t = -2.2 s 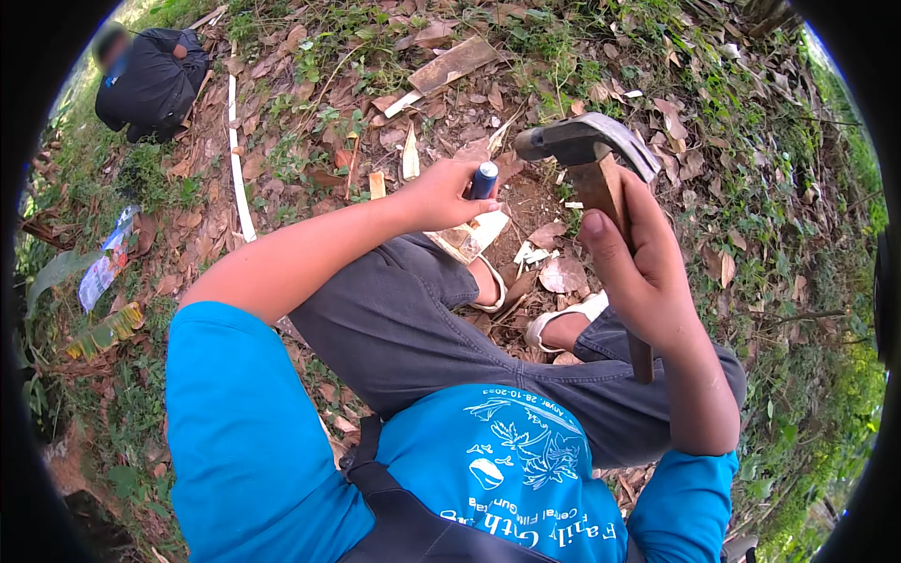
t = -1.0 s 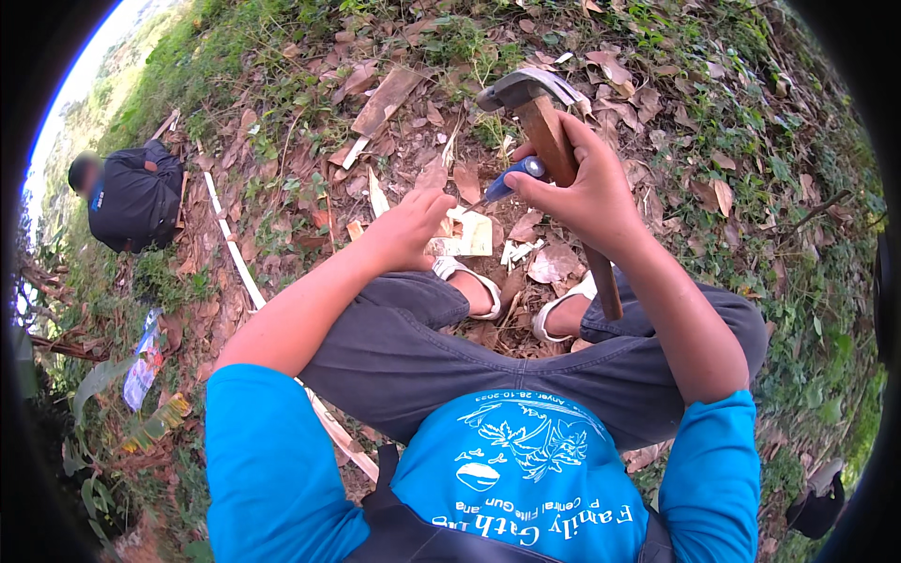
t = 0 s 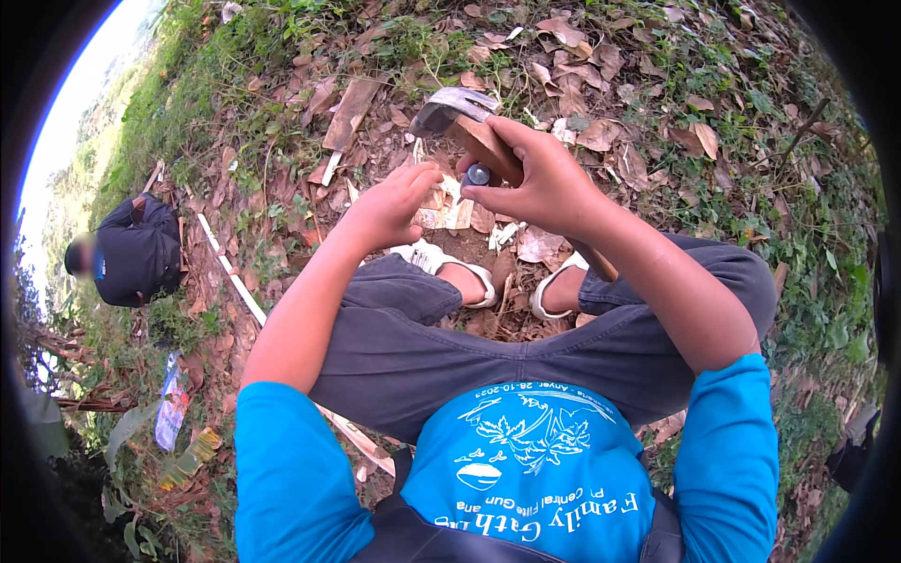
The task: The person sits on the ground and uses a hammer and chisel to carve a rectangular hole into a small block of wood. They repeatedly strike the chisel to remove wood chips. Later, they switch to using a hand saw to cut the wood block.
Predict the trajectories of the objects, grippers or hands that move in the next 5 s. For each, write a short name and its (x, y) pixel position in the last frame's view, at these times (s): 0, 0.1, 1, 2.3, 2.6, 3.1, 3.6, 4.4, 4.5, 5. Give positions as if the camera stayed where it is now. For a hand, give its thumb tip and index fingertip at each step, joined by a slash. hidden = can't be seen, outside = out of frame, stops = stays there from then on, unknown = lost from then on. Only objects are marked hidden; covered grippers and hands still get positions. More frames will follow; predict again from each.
claw hammer with wooden handle: (490, 146) (489, 142) (459, 147) (540, 160) (507, 193) (548, 174) (535, 180) stops
blue-handled chisel: (474, 177) (474, 173) (452, 175) (448, 181) (451, 200) (455, 203) (444, 184) (465, 213) (461, 205) (454, 195)
left hand: (415, 226)/(438, 178) (413, 219)/(435, 175) (451, 200)/(461, 174) (454, 200)/(453, 183) (448, 210)/(454, 195) (452, 214)/(461, 194) (454, 194)/(457, 175) (454, 217)/(469, 199) (452, 214)/(467, 196) (448, 206)/(464, 188)
right hand: (471, 192)/(469, 149) (470, 186)/(468, 143) (451, 190)/(450, 149) (520, 190)/(524, 162) (507, 219)/(510, 195) (527, 200)/(539, 185) (522, 206)/(531, 188) stops

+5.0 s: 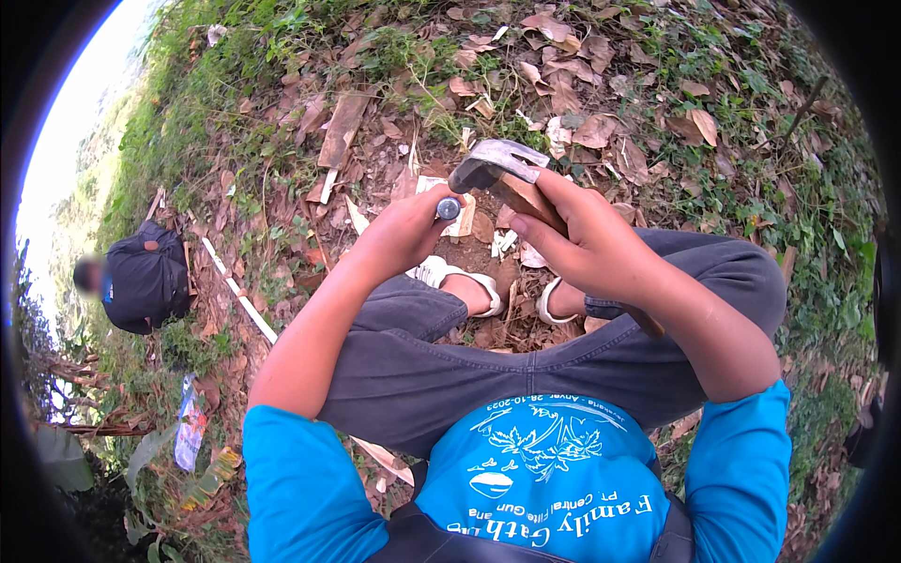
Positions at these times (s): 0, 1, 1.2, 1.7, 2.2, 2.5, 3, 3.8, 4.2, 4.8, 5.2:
claw hammer with wooden handle: (524, 198) (527, 195) (589, 175) (511, 198) (502, 199) (546, 180) (547, 185) (538, 202) (536, 197) (536, 196) (543, 224)
blue-handled chisel: (448, 210) (436, 191) (449, 205) (453, 195) (459, 218) (458, 198) (438, 192) (444, 201) (449, 203) (445, 198) (450, 208)
left hand: (443, 222)/(458, 202) (438, 206)/(444, 190) (448, 212)/(455, 194) (454, 211)/(456, 193) (455, 222)/(461, 205) (459, 215)/(465, 193) (449, 207)/(452, 190) (453, 213)/(459, 195) stops
right hand: (517, 225)/(523, 207) (515, 221)/(520, 200) (522, 224)/(513, 166) (495, 219)/(488, 180) (505, 221)/(502, 201) (519, 216)/(499, 158) (525, 213)/(522, 182) (523, 233)/(508, 189) (517, 229)/(511, 195) (517, 229)/(518, 203) (515, 253)/(490, 197)

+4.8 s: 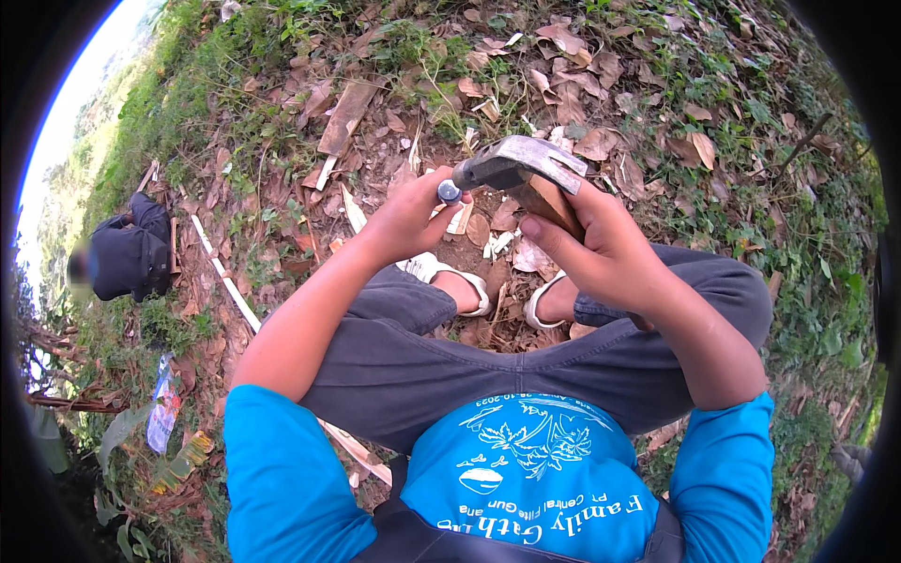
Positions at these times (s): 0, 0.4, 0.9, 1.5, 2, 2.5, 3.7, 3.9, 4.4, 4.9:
claw hammer with wooden handle: (546, 197) (560, 221) (545, 231) (515, 228) (566, 197) (536, 222) (556, 228) (550, 210) (545, 213) (560, 211)
blue-handled chisel: (449, 193) (453, 203) (452, 202) (451, 201) (441, 194) (500, 227) (532, 150) (537, 140) (520, 157) (544, 145)
pale wood block with carved hole: (455, 214) (455, 214) (455, 214) (455, 214) (455, 214) hidden (420, 188) (419, 188) (407, 180) (413, 180)
left hand: (456, 209)/(465, 188) (453, 215)/(466, 194) (455, 213)/(464, 193) (454, 215)/(461, 199) (460, 207)/(463, 187) (489, 258)/(488, 178) (391, 212)/(395, 181) (399, 221)/(390, 185) (388, 203)/(381, 172) (392, 200)/(381, 172)
right hand: (525, 227)/(527, 202) (528, 247)/(512, 190) (520, 263)/(506, 203) (521, 257)/(514, 223) (530, 221)/(533, 195) (503, 248)/(518, 210) (524, 188)/(543, 190) (528, 172)/(544, 177) (522, 186)/(533, 184) (546, 168)/(561, 158)

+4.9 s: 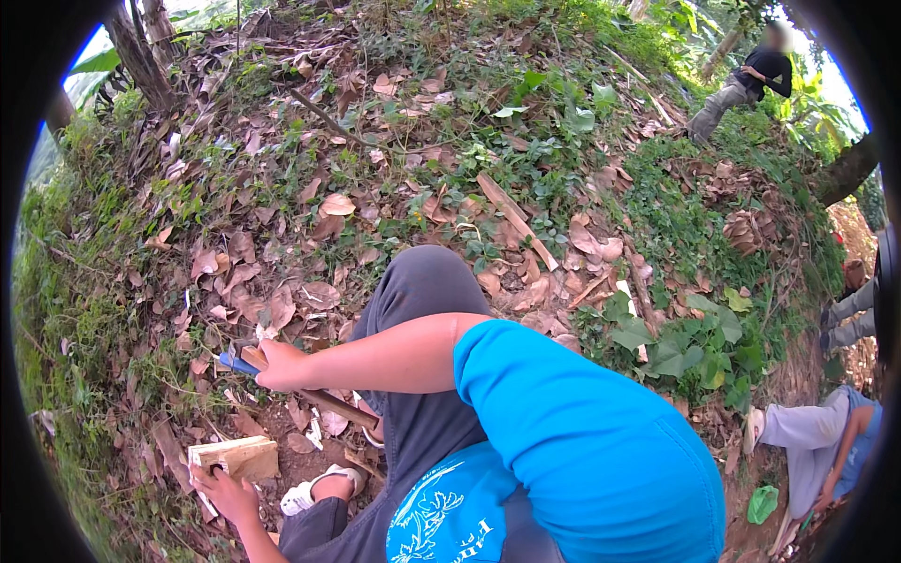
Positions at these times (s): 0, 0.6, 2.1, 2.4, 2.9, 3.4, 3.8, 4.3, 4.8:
claw hammer with wooden handle: (298, 386) (235, 257) (299, 134) (174, 174) (142, 339) (141, 389) (122, 362) (330, 169) hidden
blue-handled chisel: (245, 367) (233, 197) (355, 126) (216, 112) (135, 236) (99, 373) (106, 405) (120, 428) (138, 421)
pale wood block with carved hole: (235, 462) (235, 464) (251, 468) stops
left hand: (242, 485)/(218, 477) (243, 484)/(217, 477) (253, 505)/(232, 481) (248, 487)/(227, 470) (156, 405)/(181, 371) (141, 424)/(182, 417) (142, 424)/(159, 425) (136, 436)/(149, 435) (159, 427)/(172, 428)
right hand: (259, 379)/(262, 358) (247, 200)/(238, 223) (283, 119)/(303, 116) (161, 192)/(177, 169) (129, 357)/(129, 343) (126, 409)/(126, 393) (119, 400)/(116, 382) (321, 140)/(330, 139) (560, 225)/(563, 215)

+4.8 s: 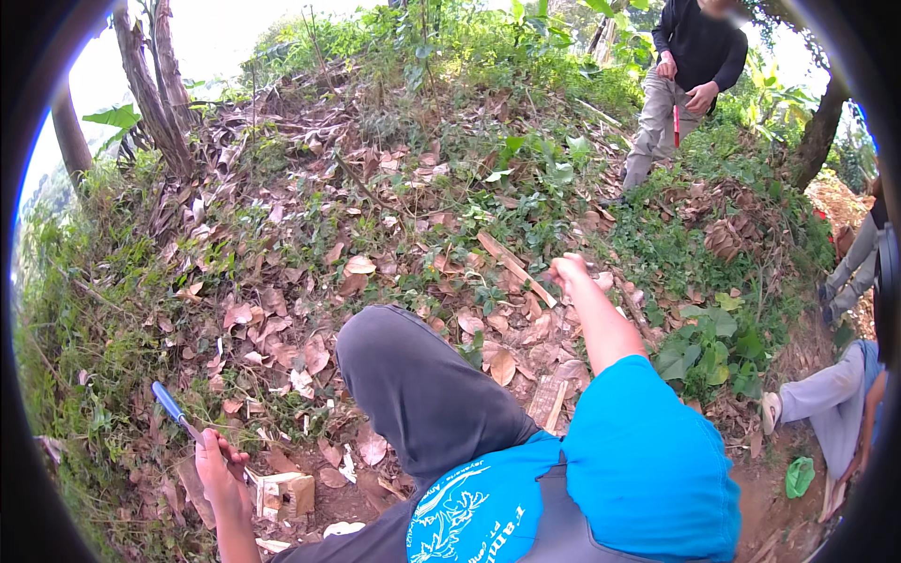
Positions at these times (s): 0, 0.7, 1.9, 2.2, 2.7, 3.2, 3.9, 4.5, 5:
blue-handled chisel: (183, 418) (192, 410) (113, 494) outside outside outside outside stops
pale wood block with carved hole: (286, 497) (286, 497) (286, 497) (286, 497) (286, 497) (286, 497) (286, 496) (293, 521) (289, 520)
curved hand saw with red handle: (676, 115) (663, 156) (617, 115) (474, 135) (221, 285) (221, 380) (232, 374) (232, 387) (246, 405)
left hand: (201, 432)/(213, 436) (216, 428)/(226, 428) (133, 505)/(137, 494) outside outside outside (316, 490)/(285, 491) (314, 524)/(297, 522) (327, 530)/(286, 533)
right hand: (549, 263)/(551, 255) (646, 178)/(656, 167) (563, 139)/(576, 148) (487, 122)/(479, 131) (271, 249)/(268, 270) (247, 330)/(253, 349) (259, 329)/(263, 345) (250, 351)/(251, 362) (267, 377)/(276, 381)

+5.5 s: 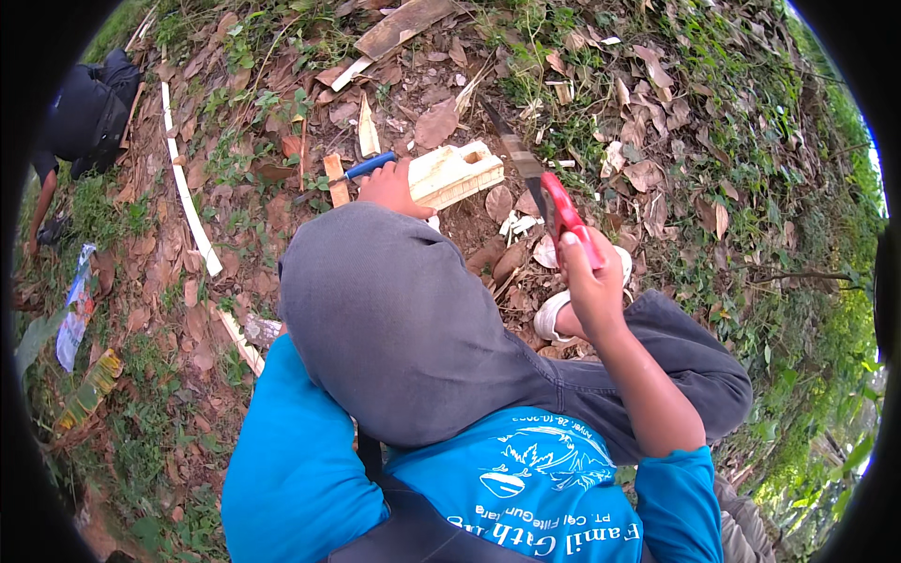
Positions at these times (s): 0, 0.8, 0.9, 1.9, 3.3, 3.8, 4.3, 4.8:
pale wood block with carved hole: (443, 177) (423, 164) (422, 164) (419, 167) (432, 116) (409, 121) stops
curved hand saw with red handle: (542, 187) (472, 172) (471, 168) (518, 219) (559, 192) (487, 98) (461, 113) (466, 104)
left hand: (429, 214)/(403, 161) (431, 192)/(409, 153) (430, 191)/(410, 153) (431, 195)/(411, 155) (408, 145)/(377, 114) (416, 105)/(397, 118) stops
right hand: (567, 235)/(562, 246) (487, 223)/(497, 247) (488, 221)/(498, 245) (565, 282)/(562, 298) (599, 265)/(581, 270) (513, 148)/(516, 173) (488, 154)/(492, 184) (494, 148)/(489, 174)

